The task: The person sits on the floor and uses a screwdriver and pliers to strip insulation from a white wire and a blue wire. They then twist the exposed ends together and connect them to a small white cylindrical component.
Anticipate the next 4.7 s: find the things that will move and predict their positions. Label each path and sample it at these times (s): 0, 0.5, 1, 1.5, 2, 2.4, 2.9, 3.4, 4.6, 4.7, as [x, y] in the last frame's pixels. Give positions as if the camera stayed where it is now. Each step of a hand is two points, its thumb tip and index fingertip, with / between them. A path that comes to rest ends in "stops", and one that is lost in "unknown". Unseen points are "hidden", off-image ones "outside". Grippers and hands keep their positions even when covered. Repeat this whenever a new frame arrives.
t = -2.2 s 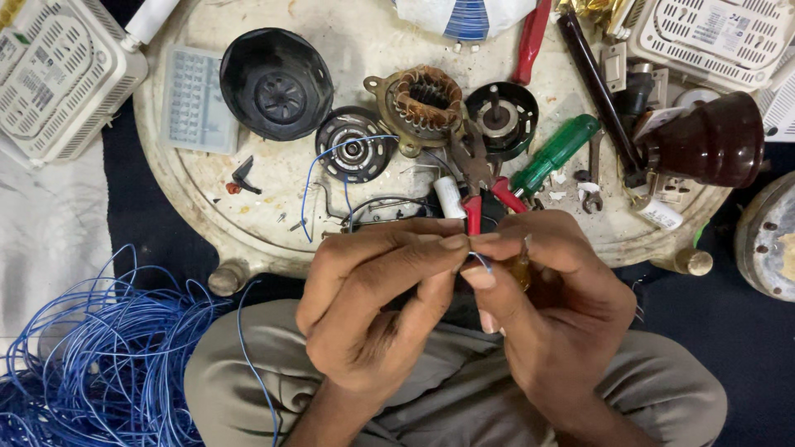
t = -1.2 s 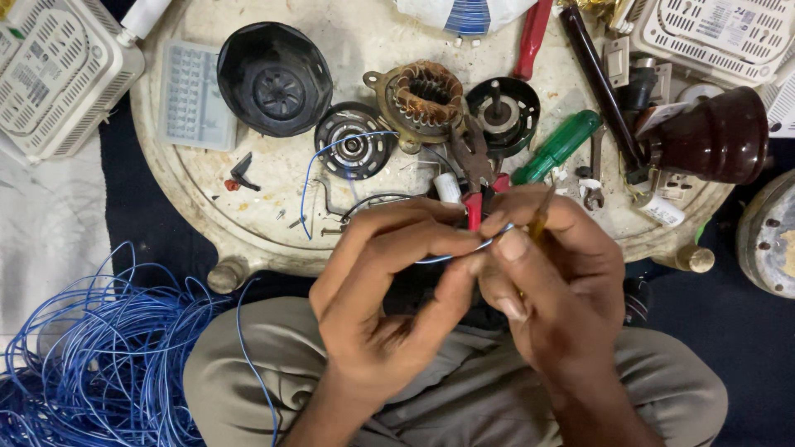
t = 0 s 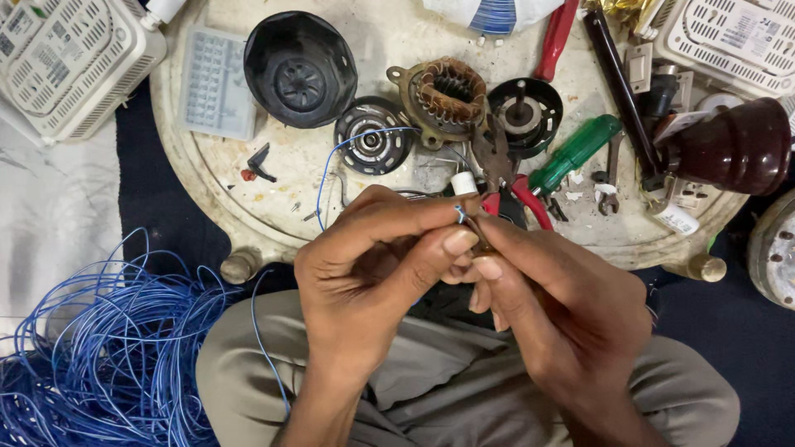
yellow-handled screwdriver: [481, 242] [485, 245] [485, 248] [485, 244] [493, 238] [483, 248] [491, 254] [490, 252] [480, 252] [474, 257]
short blue and white wire: [458, 214] [466, 230] [466, 227] [461, 220] [476, 224] [453, 217] [464, 219] [469, 221] [457, 227] [434, 222]
left hand: [452, 242]/[451, 205] [457, 248]/[454, 219] [464, 250]/[454, 220] [458, 244]/[446, 218] [457, 240]/[452, 219] [451, 244]/[445, 219] [460, 242]/[451, 211] [458, 241]/[451, 207] [450, 247]/[438, 223] [442, 238]/[431, 220]
right hand: [489, 265]/[489, 217] [487, 259]/[493, 220] [491, 258]/[501, 217] [496, 248]/[504, 216] [498, 249]/[507, 211] [490, 263]/[492, 219] [495, 259]/[496, 217] [501, 263]/[500, 218] [491, 271]/[495, 221] [483, 281]/[480, 232]

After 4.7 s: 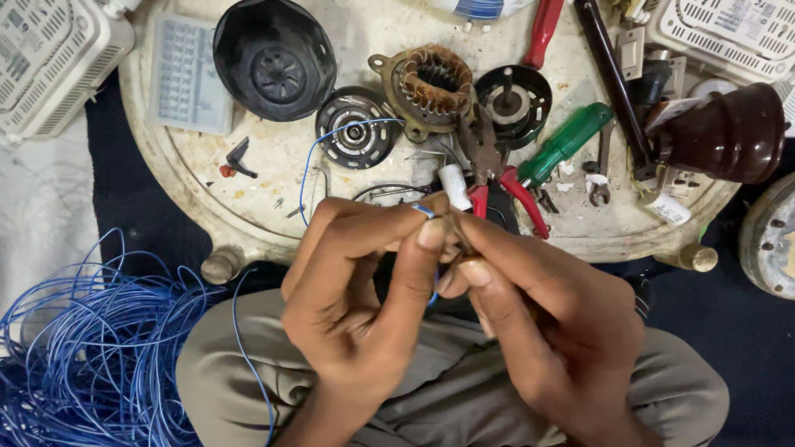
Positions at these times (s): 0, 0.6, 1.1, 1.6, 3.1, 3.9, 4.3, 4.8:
yellow-handled screwdriver: [467, 250] [485, 250] [485, 240] [479, 249] [477, 261] [485, 266] [482, 260] [523, 310]
short blue and white wire: [426, 212] [453, 210] [476, 208] [443, 203] [448, 212] [459, 221] [448, 220] [466, 206]
left hand: [434, 230]/[422, 210] [447, 228]/[442, 202] [462, 231]/[454, 213] [440, 236]/[426, 214] [440, 242]/[420, 212] [451, 244]/[430, 222] [452, 233]/[432, 225] [451, 240]/[448, 213]
right hand: [476, 275]/[474, 222] [493, 274]/[496, 221] [492, 264]/[496, 219] [492, 273]/[480, 219] [493, 284]/[477, 227] [498, 290]/[481, 236] [493, 286]/[481, 235] [527, 263]/[489, 235]

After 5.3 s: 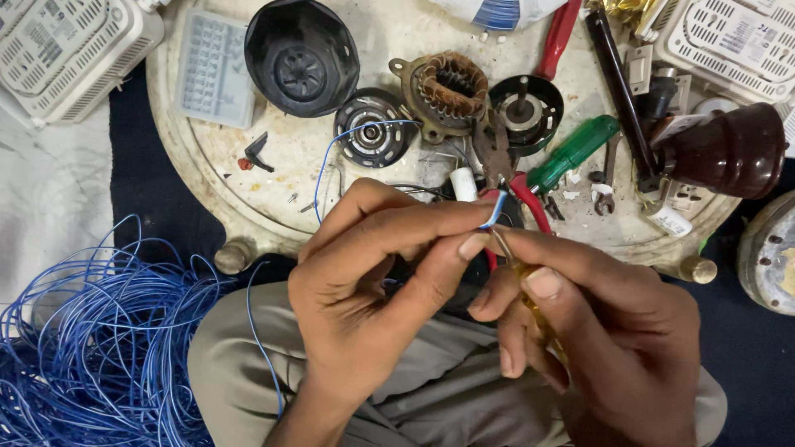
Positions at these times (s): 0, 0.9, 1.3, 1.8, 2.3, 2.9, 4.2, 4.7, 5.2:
yellow-handled screwdriver: [537, 308] [525, 271] [510, 267] [507, 273] [510, 276] [579, 249] [584, 269] [571, 273] [558, 279]
short blue and white wire: [496, 215] [496, 217] [483, 215] [474, 213] [484, 216] [532, 225] [519, 220] [539, 198] [557, 182]
left hand: [466, 248]/[464, 215] [474, 253]/[462, 215] [469, 247]/[453, 213] [466, 244]/[456, 222] [468, 240]/[456, 205] [505, 253]/[493, 234] [488, 240]/[491, 206] [490, 246]/[484, 221] [482, 244]/[470, 217]
right hand: [549, 279]/[514, 236] [548, 268]/[508, 243] [533, 265]/[497, 243] [526, 273]/[489, 243] [531, 279]/[501, 244] [541, 250]/[533, 220] [527, 241]/[542, 222] [519, 224]/[540, 207] [515, 222]/[538, 212]

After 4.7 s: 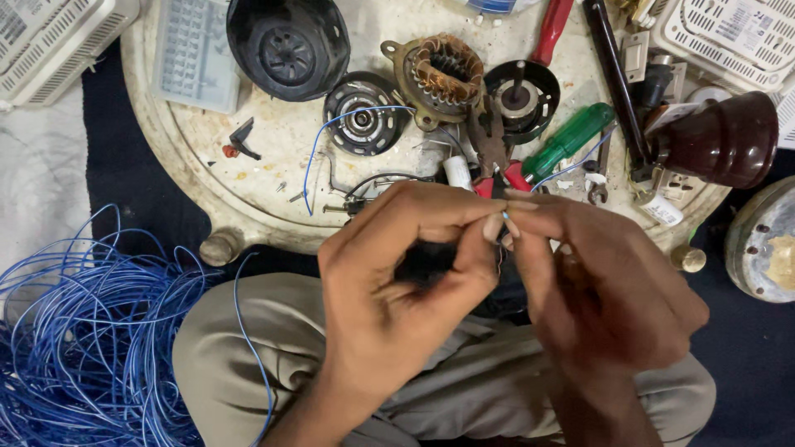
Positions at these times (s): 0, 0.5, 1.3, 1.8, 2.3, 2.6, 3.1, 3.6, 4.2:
yellow-handled screwdriver: [569, 263] [556, 269] [573, 271] [583, 271] [537, 281] [525, 271] [573, 290] [597, 277] hidden
short blue and white wire: [537, 186] [555, 169] [526, 141] [556, 135] [553, 128] [530, 134] [490, 151] [509, 149] [493, 175]
left hand: [487, 237]/[481, 210] [478, 235]/[466, 207] [463, 221]/[459, 195] [467, 228]/[472, 204] [466, 235]/[452, 211] [467, 231]/[449, 217] [477, 243]/[483, 226] [492, 239]/[507, 205] [486, 225]/[487, 185]
right hand: [515, 213]/[537, 196] [511, 211]/[535, 201] [488, 201]/[502, 191] [507, 209]/[523, 199] [479, 215]/[501, 211] [483, 211]/[497, 202] [502, 220]/[517, 224] [542, 220]/[556, 219] [517, 210]/[547, 209]

